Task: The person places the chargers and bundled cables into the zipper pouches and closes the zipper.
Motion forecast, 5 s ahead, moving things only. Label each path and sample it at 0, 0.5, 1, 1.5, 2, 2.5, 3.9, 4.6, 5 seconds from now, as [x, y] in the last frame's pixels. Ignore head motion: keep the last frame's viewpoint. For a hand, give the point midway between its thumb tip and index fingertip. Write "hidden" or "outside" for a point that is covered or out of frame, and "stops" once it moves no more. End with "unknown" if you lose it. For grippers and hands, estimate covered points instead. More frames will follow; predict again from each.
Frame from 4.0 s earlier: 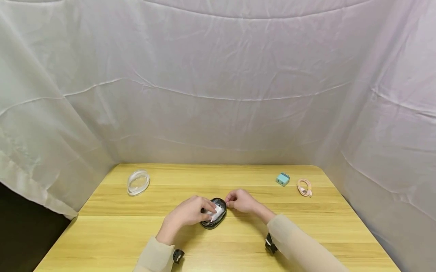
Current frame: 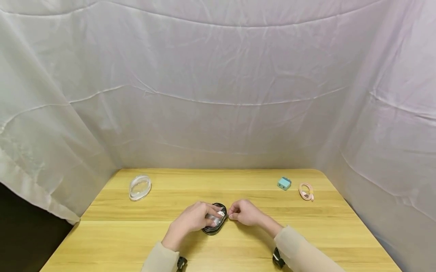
right hand: [231, 218] [229, 215] [226, 211] [227, 212] [228, 214] [229, 217] [230, 220] [226, 216] [222, 213]

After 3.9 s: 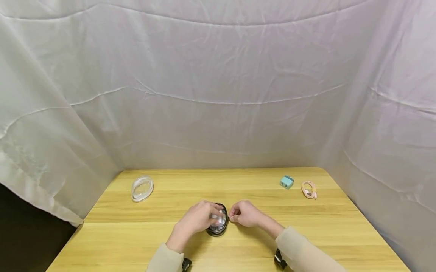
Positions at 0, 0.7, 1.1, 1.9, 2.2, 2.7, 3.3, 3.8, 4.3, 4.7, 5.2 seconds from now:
right hand: [232, 220] [229, 215] [224, 212] [225, 214] [225, 214] [226, 216] [227, 219] [228, 221] [228, 222] [228, 219] [227, 215]

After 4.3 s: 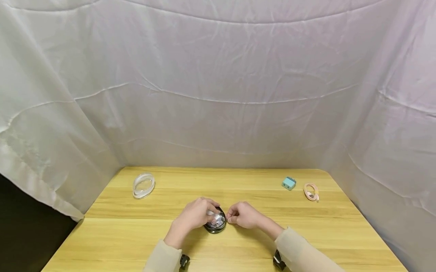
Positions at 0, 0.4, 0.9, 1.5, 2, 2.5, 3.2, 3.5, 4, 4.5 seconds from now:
right hand: [229, 221] [229, 219] [228, 214] [228, 211] [228, 213] [229, 213] [230, 215] [231, 216] [232, 219] [233, 221]

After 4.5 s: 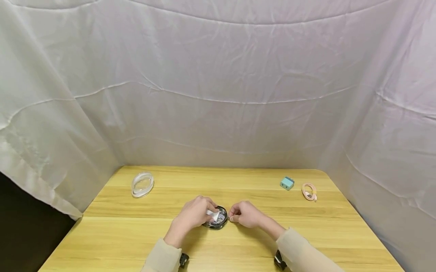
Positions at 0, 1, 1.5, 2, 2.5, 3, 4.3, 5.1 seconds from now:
right hand: [232, 220] [231, 214] [229, 211] [230, 212] [230, 213] [231, 214] [232, 219] [232, 216]

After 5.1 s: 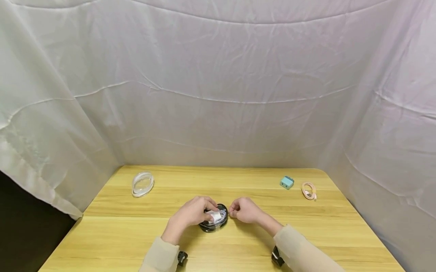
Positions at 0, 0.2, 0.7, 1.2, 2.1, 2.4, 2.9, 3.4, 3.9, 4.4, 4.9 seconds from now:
right hand: [232, 215] [232, 213] [229, 208] [229, 210] [230, 212] [230, 213] [231, 215] [231, 217] [230, 218] [228, 213] [223, 212]

